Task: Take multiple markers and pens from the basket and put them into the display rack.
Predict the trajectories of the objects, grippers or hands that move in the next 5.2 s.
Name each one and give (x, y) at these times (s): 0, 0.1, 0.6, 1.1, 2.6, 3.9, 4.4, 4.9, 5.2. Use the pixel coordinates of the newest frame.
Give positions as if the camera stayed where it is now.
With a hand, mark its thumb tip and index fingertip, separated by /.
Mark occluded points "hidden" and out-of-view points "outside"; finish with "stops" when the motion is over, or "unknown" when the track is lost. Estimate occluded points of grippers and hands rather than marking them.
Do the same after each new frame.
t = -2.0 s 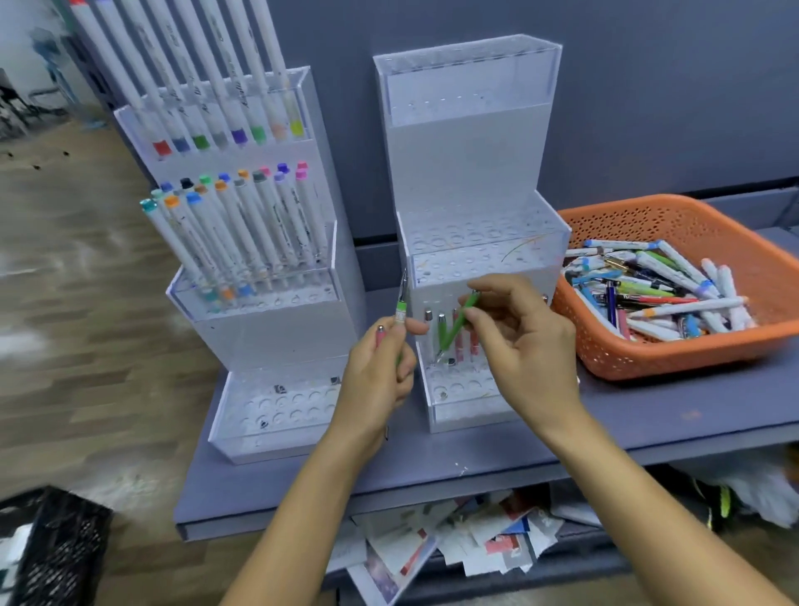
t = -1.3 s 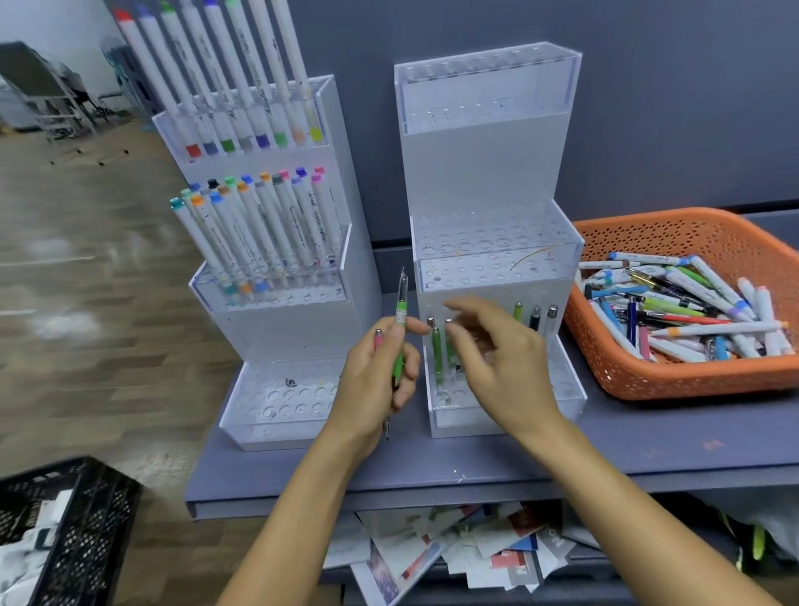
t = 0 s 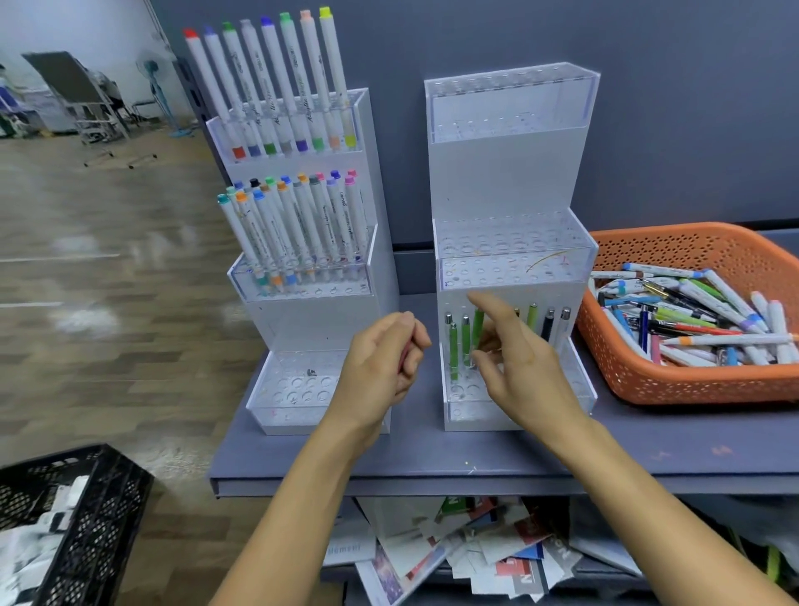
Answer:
green pen: (477, 330) hidden hidden hidden (469, 349) stops
pink pen: (400, 349) (400, 351) (451, 322) (483, 333) (487, 348) stops
left hand: (410, 318)/(426, 347) (410, 321)/(430, 348) (452, 326)/(456, 277) (477, 347)/(470, 317) (396, 454)/(413, 434) (728, 334)/(713, 304) (701, 325)/(683, 321) (671, 265)/(647, 276) (671, 286)/(659, 305)
right hand: (479, 353)/(468, 292) (476, 356)/(460, 304) (470, 324)/(461, 302) (501, 303)/(515, 285) (619, 453)/(598, 421) (786, 323)/(780, 319) (728, 310)/(713, 297) (734, 310)/(738, 310) (711, 334)/(713, 321)

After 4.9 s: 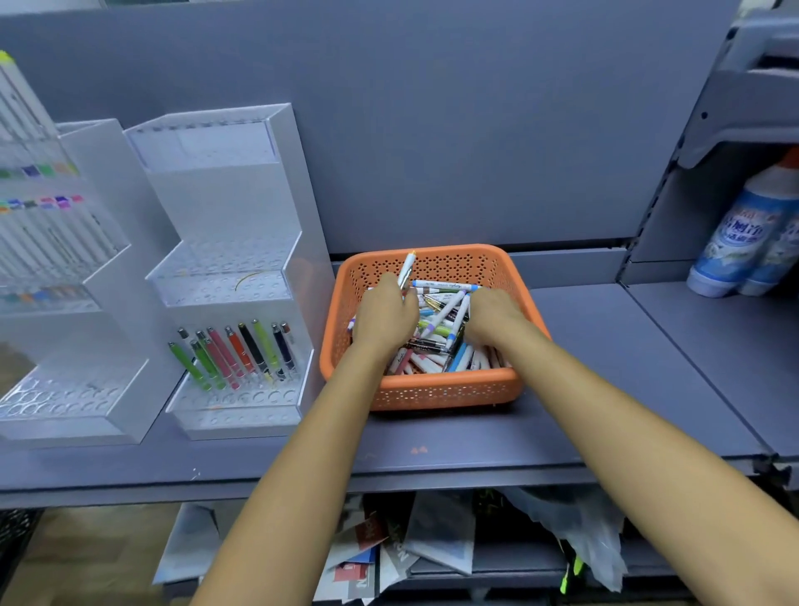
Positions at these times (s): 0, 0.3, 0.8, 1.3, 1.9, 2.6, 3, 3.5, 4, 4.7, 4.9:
light blue pen: hidden hidden hidden hidden hidden hidden hidden (453, 294) (414, 279) (151, 300) (89, 332)
black pen: hidden hidden hidden hidden hidden hidden hidden (474, 268) (372, 264) (129, 307) (57, 327)
orange-red pen: hidden hidden hidden hidden hidden (399, 327) hidden hidden hidden (114, 428) (58, 439)
white marker with blue cap: hidden hidden hidden hidden hidden (405, 304) (404, 295) (383, 298) (357, 302) (126, 368) (74, 389)
white marker with dark purple cap: hidden hidden hidden hidden (430, 271) (387, 284) (393, 276) (428, 250) (342, 272) (106, 336) (98, 345)
white marker with lilac cap: hidden hidden hidden (401, 260) (398, 286) (399, 280) (400, 276) (377, 278) (348, 280) (215, 326) (177, 339)
white marker with pink cap: hidden hidden hidden hidden hidden hidden hidden (436, 261) (313, 294) (110, 349) (44, 367)
white marker with orange cap: hidden hidden (436, 276) (391, 261) (389, 286) (376, 281) (384, 276) (427, 260) (336, 284) (91, 340) hidden
left hand: (409, 284)/(399, 293) (417, 302)/(407, 319) (437, 291)/(443, 302) (409, 268)/(402, 277) (419, 287)/(426, 303) (403, 287)/(408, 287) (424, 290)/(416, 289) (446, 272)/(440, 280) (367, 286)/(376, 291) (139, 334)/(148, 340) (88, 350)/(80, 359)
right hand: (475, 323)/(474, 323) (456, 345)/(468, 333) (442, 266)/(447, 293) (460, 324)/(429, 290) (441, 307)/(441, 289) (469, 314)/(453, 315) (473, 353)/(479, 354) (466, 278)/(468, 284) (448, 245)/(444, 237) (194, 266)/(205, 239) (138, 294)/(142, 275)

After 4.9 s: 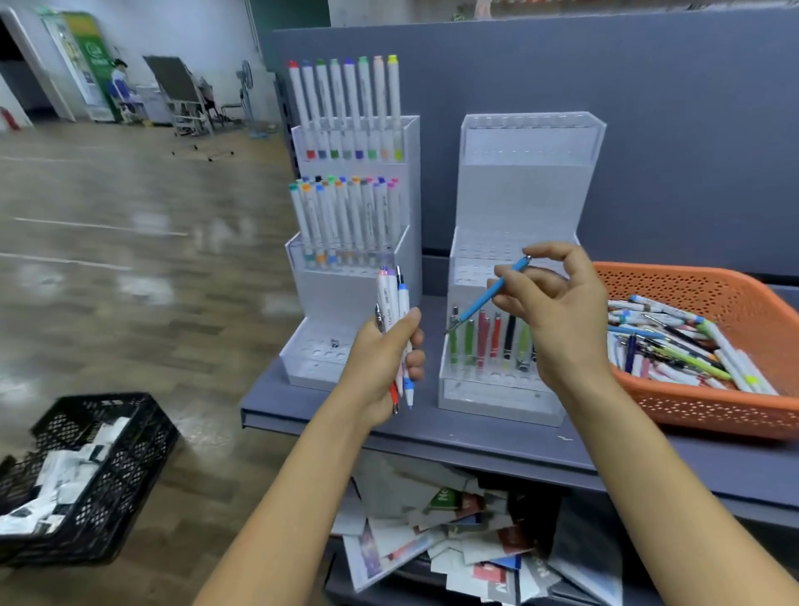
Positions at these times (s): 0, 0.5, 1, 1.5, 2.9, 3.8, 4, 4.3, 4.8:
light blue pen: (488, 295) (509, 310) (502, 328) (497, 343) stops
black pen: (401, 287) (426, 310) (457, 307) (476, 305) (509, 333) hidden hidden hidden (510, 340)
orange-red pen: (392, 382) (393, 389) (417, 384) (433, 381) (439, 390) (482, 348) (466, 369) (454, 340) (500, 312)
white marker with blue cap: (406, 342) (409, 355) (436, 350) (452, 347) (471, 352) (482, 359) (485, 360) (460, 312) (424, 293)
white marker with dark purple cap: (432, 308) (398, 322) (427, 315) (443, 311) (467, 319) (484, 297) (482, 302) (441, 288) (409, 287)
white marker with lilac cap: (485, 314) (396, 329) (424, 323) (441, 319) (455, 332) (497, 306) (473, 300) (437, 292) (407, 293)
white marker with pink cap: (386, 319) (389, 327) (417, 322) (430, 320) (444, 338) (436, 310) (435, 303) (432, 293) (401, 298)
white marker with orange cap: hidden hidden hidden (436, 316) (449, 333) (487, 306) (481, 311) (459, 313) (423, 315)
left hand: (419, 311)/(415, 317) (424, 326)/(422, 332) (452, 324)/(453, 328) (468, 320)/(473, 317) (478, 329)/(494, 325) (517, 350)/(509, 320) (508, 338)/(511, 328) (455, 274)/(462, 293) (436, 279)/(439, 276)
right hand: (504, 269)/(524, 253) (523, 292)/(528, 272) (507, 319)/(507, 304) (516, 305)/(523, 273) (517, 330)/(521, 319) (479, 322)/(505, 309) (492, 315)/(504, 307) (458, 364)/(484, 349) (530, 314)/(532, 307)

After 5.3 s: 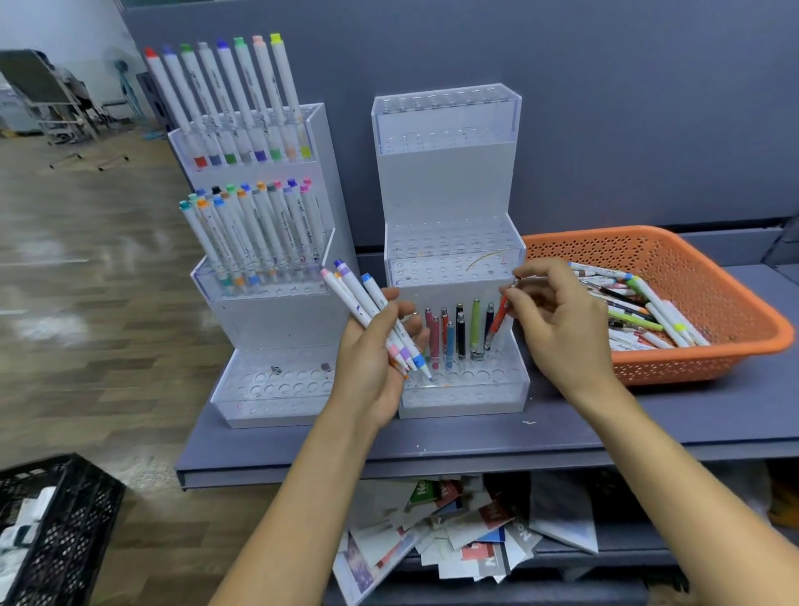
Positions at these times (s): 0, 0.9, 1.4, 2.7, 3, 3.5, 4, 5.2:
orange-red pen: (499, 315) (479, 337) stops
white marker with blue cap: (396, 325) (423, 336) (313, 263) (236, 240) (241, 239) (250, 237) stops
white marker with dark purple cap: (370, 307) (407, 301) (263, 287) (200, 247) (214, 245) (251, 169) (254, 191) (267, 237)
white marker with lilac cap: (373, 317) (395, 313) (254, 293) (181, 244) (196, 240) (189, 235) (195, 234) (276, 195)
white marker with pink cap: (363, 320) (389, 323) (237, 292) (159, 248) (171, 245) (167, 243) (177, 244) (200, 248)
white marker with orange cap: hidden hidden (236, 290) (149, 247) (158, 242) (155, 241) (160, 242) (185, 237)
left hand: (397, 303)/(401, 291) (417, 307)/(435, 301) (260, 277)/(274, 274) (174, 246)/(199, 244) (186, 241)/(213, 246) (184, 241)/(206, 239) (189, 244)/(209, 249) (203, 242)/(231, 259)
right hand: (510, 288)/(514, 272) (464, 285)/(461, 263) (319, 223)/(316, 199) (228, 206)/(239, 199) (207, 211)/(208, 180) (257, 152)/(247, 115) (254, 174)/(244, 141) (270, 171)/(275, 144)

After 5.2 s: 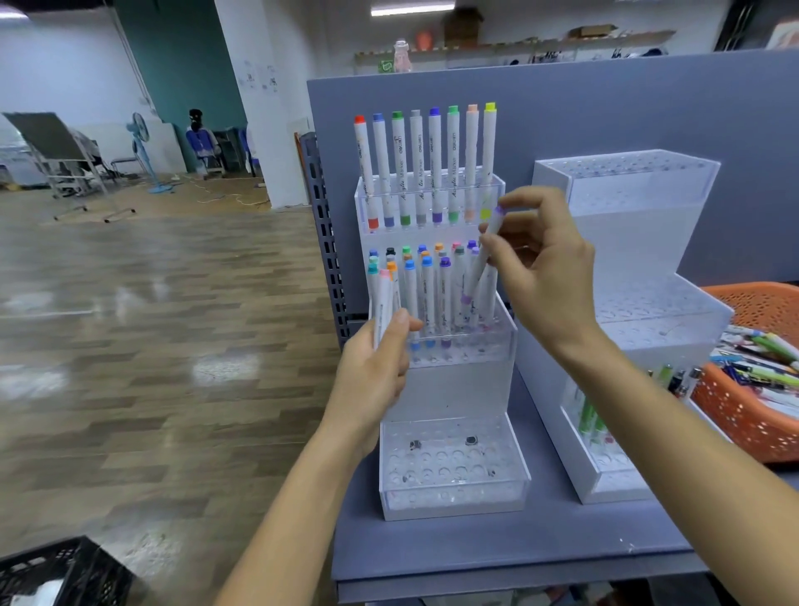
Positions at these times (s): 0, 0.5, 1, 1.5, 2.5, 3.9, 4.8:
white marker with lilac cap: (482, 257) (463, 298) (463, 299) (463, 300) (463, 300) (463, 300) hidden
white marker with pink cap: (383, 312) (401, 320) (481, 281) (476, 289) (479, 299) (479, 299) hidden
white marker with orange cap: (395, 304) (391, 303) (420, 298) (405, 301) (514, 258) (512, 306) hidden
left hand: (402, 308)/(422, 325) (389, 318)/(414, 342) (424, 309)/(447, 316) (407, 305)/(431, 319) (408, 353)/(410, 334) (492, 437)/(516, 427) outside
right hand: (487, 233)/(501, 207) (461, 270)/(463, 255) (499, 254)/(513, 218) (476, 266)/(477, 241) (517, 242)/(529, 206) (701, 462)/(676, 438) outside

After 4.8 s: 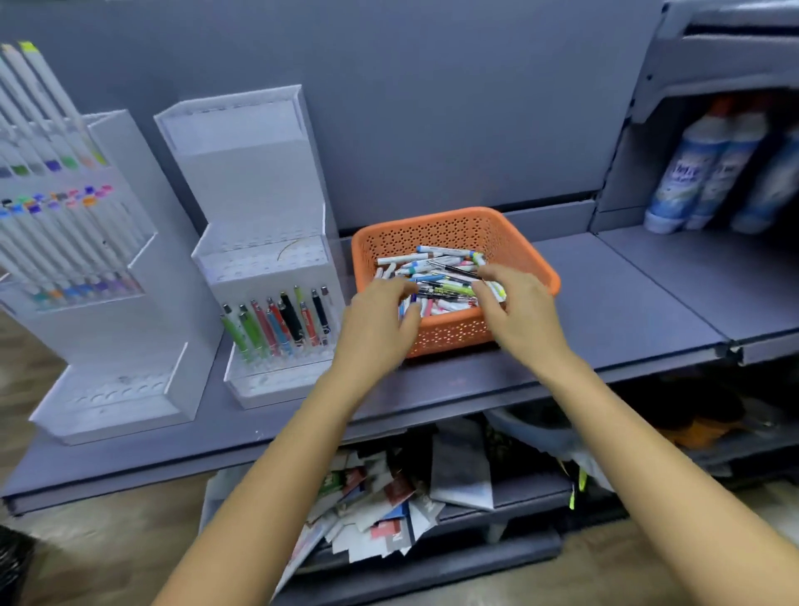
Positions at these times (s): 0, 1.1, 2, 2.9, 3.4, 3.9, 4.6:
white marker with peach cap: hidden hidden (479, 241) (363, 275) (137, 316) outside outside
bunch of assorted pens: hidden (419, 305) (411, 261) (280, 290) (43, 341) outside outside
left hand: (414, 302)/(414, 285) (412, 310)/(407, 311) (425, 255)/(433, 255) (297, 270)/(318, 275) (48, 319)/(92, 323) outside outside
right hand: (476, 286)/(475, 274) (498, 300)/(492, 294) (469, 236)/(475, 203) (353, 261)/(371, 214) (140, 302)/(139, 249) outside outside

